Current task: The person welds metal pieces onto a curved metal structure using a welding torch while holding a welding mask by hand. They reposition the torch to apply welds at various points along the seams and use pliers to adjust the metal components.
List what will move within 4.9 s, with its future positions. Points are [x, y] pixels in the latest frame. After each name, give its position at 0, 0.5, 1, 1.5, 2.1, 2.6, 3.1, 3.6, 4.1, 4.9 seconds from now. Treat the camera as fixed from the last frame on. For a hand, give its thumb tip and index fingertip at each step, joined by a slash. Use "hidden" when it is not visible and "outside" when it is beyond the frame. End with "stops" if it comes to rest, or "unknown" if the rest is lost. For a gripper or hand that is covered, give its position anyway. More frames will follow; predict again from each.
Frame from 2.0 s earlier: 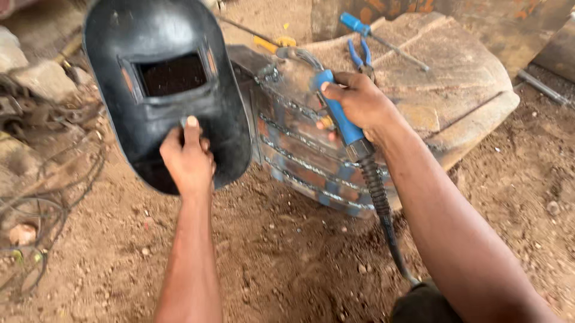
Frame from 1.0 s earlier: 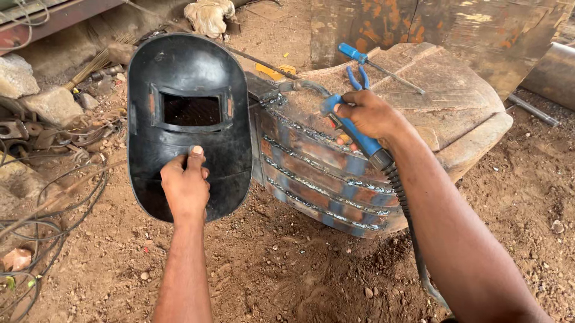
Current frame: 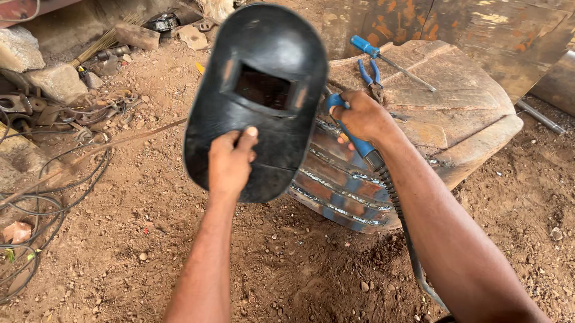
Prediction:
black welding mask: [257, 103] [279, 108] [278, 109] [278, 109] [275, 108] [274, 109] [208, 92] [211, 94] [273, 102] [284, 106]
blue-handled welding torch: [351, 130] [354, 131] [353, 131] [356, 130] [357, 130] [356, 131] [360, 122] [355, 125] stops
left hand: [251, 128]/[254, 139] [272, 132]/[272, 150] [272, 132]/[272, 151] [271, 133]/[272, 151] [270, 132]/[270, 150] [269, 131]/[269, 150] [222, 121]/[233, 137] [220, 120]/[231, 138] [264, 130]/[267, 143] [274, 133]/[274, 154]
right hand: [331, 109]/[332, 110] [341, 112]/[333, 108] [341, 114]/[331, 107] [339, 108]/[333, 109] [339, 108]/[336, 109] [337, 109]/[335, 112] [344, 102]/[343, 102] [338, 103]/[334, 109] [337, 105]/[337, 101] [344, 110]/[338, 109]

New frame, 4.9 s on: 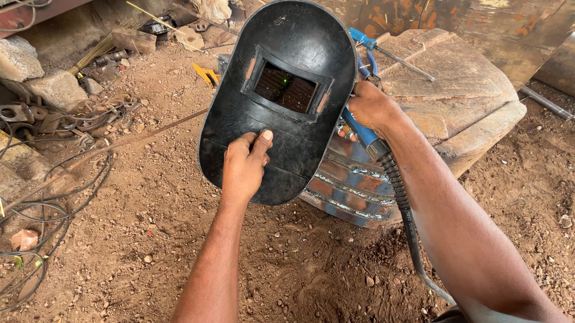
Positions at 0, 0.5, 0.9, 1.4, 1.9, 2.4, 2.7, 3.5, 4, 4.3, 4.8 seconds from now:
black welding mask: [279, 103] [278, 103] [274, 104] [204, 96] [206, 97] [220, 97] [252, 98] [273, 103] stops
left hand: [270, 131]/[271, 152] [269, 132]/[269, 152] [268, 132]/[268, 152] [218, 123]/[230, 138] [216, 123]/[230, 140] [224, 124]/[236, 140] [245, 127]/[251, 144] [262, 134]/[263, 152] stops

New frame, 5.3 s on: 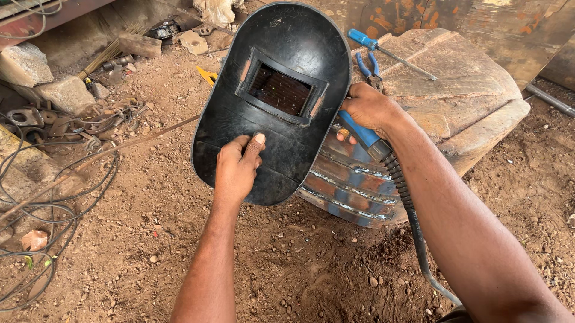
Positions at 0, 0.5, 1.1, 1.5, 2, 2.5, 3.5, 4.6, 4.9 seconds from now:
black welding mask: [269, 104] [266, 102] [199, 96] [217, 97] [265, 103] [268, 107] stops

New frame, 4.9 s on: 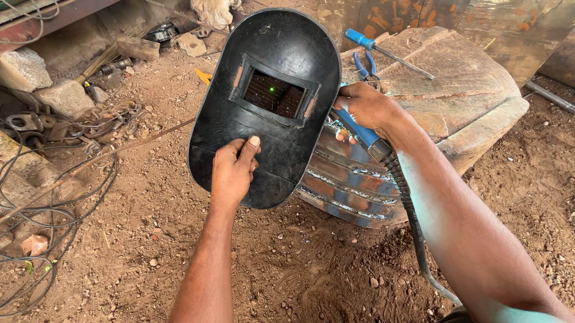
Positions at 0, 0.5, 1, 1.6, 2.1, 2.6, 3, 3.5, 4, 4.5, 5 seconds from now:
black welding mask: [265, 109] [266, 110] [218, 95] [191, 97] [215, 100] [207, 107] [197, 108] [227, 104] [269, 110] stops
blue-handled welding torch: [353, 123] [354, 124] [356, 114] [361, 78] [363, 115] [347, 135] stops
left hand: [257, 138]/[260, 155] [258, 139]/[260, 157] [230, 133]/[240, 144] [205, 133]/[220, 149] [225, 132]/[239, 148] [216, 135]/[231, 150] [209, 135]/[224, 150] [229, 136]/[239, 151] [262, 139]/[264, 158] stops
right hand: [334, 103]/[328, 105] [333, 102]/[328, 107] [338, 94]/[333, 97] [364, 43]/[350, 44] [355, 87]/[345, 93] [341, 107]/[332, 109] [337, 113]/[328, 115] [334, 113]/[324, 114] [335, 115]/[327, 114] stops

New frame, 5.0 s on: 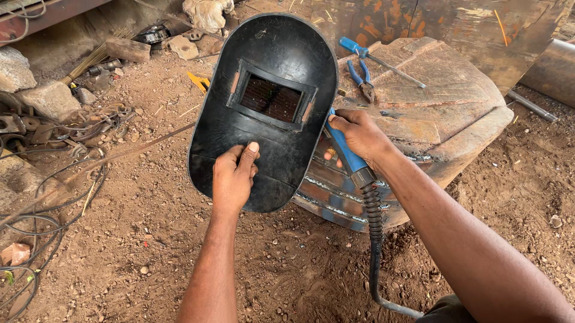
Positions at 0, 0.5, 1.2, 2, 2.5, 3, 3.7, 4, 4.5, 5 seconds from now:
black welding mask: [263, 113] [263, 113] [263, 113] [263, 113] [205, 104] [204, 104] [262, 111] [272, 111] stops
left hand: [256, 143]/[259, 161] [255, 143]/[259, 161] [255, 144]/[258, 161] [255, 144]/[259, 161] [217, 138]/[229, 153] [214, 137]/[228, 153] [252, 143]/[258, 157] [263, 144]/[265, 160] stops

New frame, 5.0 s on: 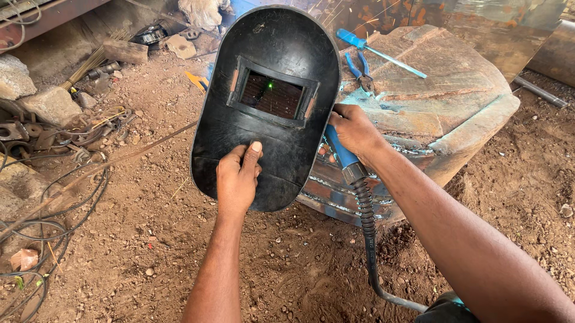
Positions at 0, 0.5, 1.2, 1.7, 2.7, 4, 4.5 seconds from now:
black welding mask: [266, 109] [266, 111] [263, 111] [263, 111] [202, 102] [258, 99] [167, 100]
left hand: [259, 143]/[262, 160] [258, 144]/[262, 160] [256, 144]/[260, 161] [256, 145]/[260, 161] [212, 138]/[227, 152] [253, 142]/[260, 155] [189, 136]/[208, 150]

